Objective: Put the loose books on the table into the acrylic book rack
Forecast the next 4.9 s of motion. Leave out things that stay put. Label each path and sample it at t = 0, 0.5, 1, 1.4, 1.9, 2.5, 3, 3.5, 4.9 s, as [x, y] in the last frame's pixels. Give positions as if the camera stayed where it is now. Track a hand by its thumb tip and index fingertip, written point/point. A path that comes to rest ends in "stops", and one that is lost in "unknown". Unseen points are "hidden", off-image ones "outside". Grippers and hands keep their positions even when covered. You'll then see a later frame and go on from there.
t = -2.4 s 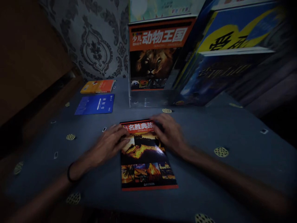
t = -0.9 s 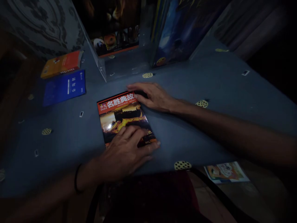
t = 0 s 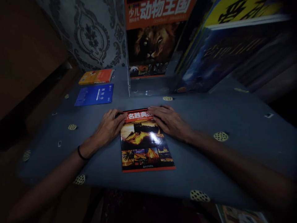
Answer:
red and black book with Great Wall cover (名胜典故): [144, 138] [143, 137] [147, 134] [148, 119] [147, 118] [148, 117] [146, 119] [118, 132] [121, 132]
left hand: [124, 120]/[127, 114] [121, 119]/[127, 114] [120, 121]/[123, 121] [131, 129]/[131, 130] [137, 118]/[137, 109] [142, 117]/[144, 110] [125, 118]/[126, 110] [118, 112]/[126, 107] [101, 112]/[103, 110]
right hand: [153, 118]/[145, 114] [121, 155]/[117, 147] [130, 180]/[132, 175] [159, 139]/[157, 143] [156, 111]/[154, 102] [159, 109]/[155, 101] [158, 111]/[155, 104] [132, 147]/[137, 151] [129, 113]/[129, 106]

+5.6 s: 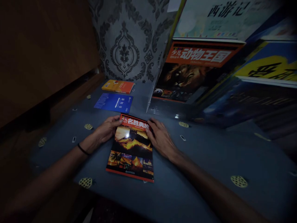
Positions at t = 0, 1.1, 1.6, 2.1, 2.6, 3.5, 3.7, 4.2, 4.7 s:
red and black book with Great Wall cover (名胜典故): [133, 144] [146, 130] [150, 125] [142, 149] [141, 151] [138, 150] stops
left hand: [127, 121]/[127, 119] [132, 136]/[138, 133] [135, 136]/[142, 130] [132, 141]/[141, 135] [128, 141]/[141, 136] stops
right hand: [146, 129]/[145, 121] [159, 135]/[155, 131] [166, 135]/[160, 126] [159, 144]/[148, 139] [161, 148]/[143, 140] [157, 136]/[149, 126] [155, 142]/[148, 133] [153, 202]/[146, 176] [121, 187]/[110, 166]

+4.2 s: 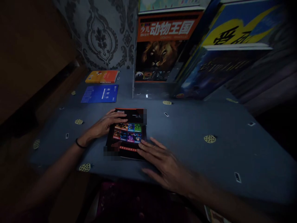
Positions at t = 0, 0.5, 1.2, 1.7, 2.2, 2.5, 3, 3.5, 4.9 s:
red and black book with Great Wall cover (名胜典故): [127, 133] [128, 131] [136, 125] [140, 98] [136, 115] [136, 116] [136, 117] [126, 126] [130, 119]
left hand: [120, 127]/[128, 120] [120, 127]/[128, 120] [121, 122]/[129, 117] [125, 98]/[129, 100] [117, 94]/[120, 95] [117, 96]/[122, 97] [124, 102]/[121, 97] [127, 103]/[127, 99] [145, 126]/[154, 128]
right hand: [143, 167]/[136, 150] [115, 163]/[104, 149] [148, 138]/[139, 127] [154, 107]/[148, 110] [151, 114]/[148, 121] [150, 115]/[147, 122] [150, 115]/[148, 121] [146, 139]/[137, 140] [158, 117]/[150, 111]

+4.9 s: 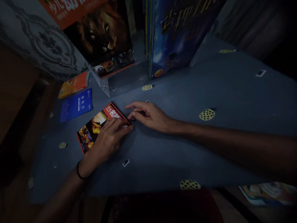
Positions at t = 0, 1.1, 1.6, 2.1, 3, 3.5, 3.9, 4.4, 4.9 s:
red and black book with Great Wall cover (名胜典故): [103, 129] [105, 130] [103, 131] [102, 133] [91, 130] [99, 132] [104, 146] [81, 100] [86, 101]
left hand: [123, 130]/[135, 127] [85, 143]/[93, 132] [108, 167]/[120, 160] [91, 159]/[101, 148] [82, 162]/[90, 153] [77, 129]/[79, 122] [82, 131]/[84, 125] [18, 67]/[53, 72] [9, 65]/[52, 64]
right hand: [133, 114]/[123, 110] [119, 107]/[120, 110] [121, 107]/[118, 109] [115, 125]/[111, 122] [111, 131]/[107, 124] [101, 124]/[96, 119] [112, 132]/[103, 121] [94, 95]/[96, 98] [96, 104]/[96, 99]

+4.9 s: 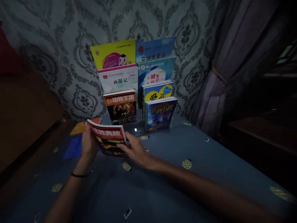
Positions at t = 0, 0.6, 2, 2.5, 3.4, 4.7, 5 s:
red and black book with Great Wall cover (名胜典故): [110, 141] [119, 108] [124, 120] [125, 120] [124, 120] [124, 120] [125, 125]
thin blue booklet (通知书): [75, 147] [75, 147] [75, 147] [75, 147] [75, 147] [75, 147] [84, 144]
left hand: [86, 118]/[98, 118] [94, 102]/[102, 101] [112, 119]/[110, 121] [113, 119]/[110, 122] [112, 119]/[110, 122] [91, 118]/[93, 122] [83, 142]/[78, 139]
right hand: [117, 144]/[117, 141] [133, 108]/[131, 105] [137, 120]/[135, 119] [138, 120]/[136, 118] [137, 120]/[136, 120] [128, 122]/[124, 116] [126, 124]/[122, 115]

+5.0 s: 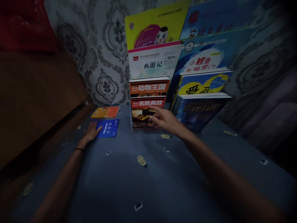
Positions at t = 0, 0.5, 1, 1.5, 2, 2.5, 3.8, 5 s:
thin blue booklet (通知书): [104, 128] [104, 129] [111, 152] [120, 171] [120, 170] [121, 166] [119, 170] [119, 177]
left hand: [102, 126]/[98, 122] [107, 126]/[103, 121] [115, 147]/[111, 138] [128, 151]/[127, 149] [128, 152]/[132, 149] [128, 178]/[149, 184] [81, 173]/[98, 167] [121, 166]/[115, 155]
right hand: [149, 117]/[145, 107] [146, 120]/[141, 111] [142, 123]/[138, 113] [136, 150]/[129, 136] [143, 156]/[136, 146] [143, 156]/[135, 149] [139, 164]/[134, 152] [128, 214]/[123, 212]

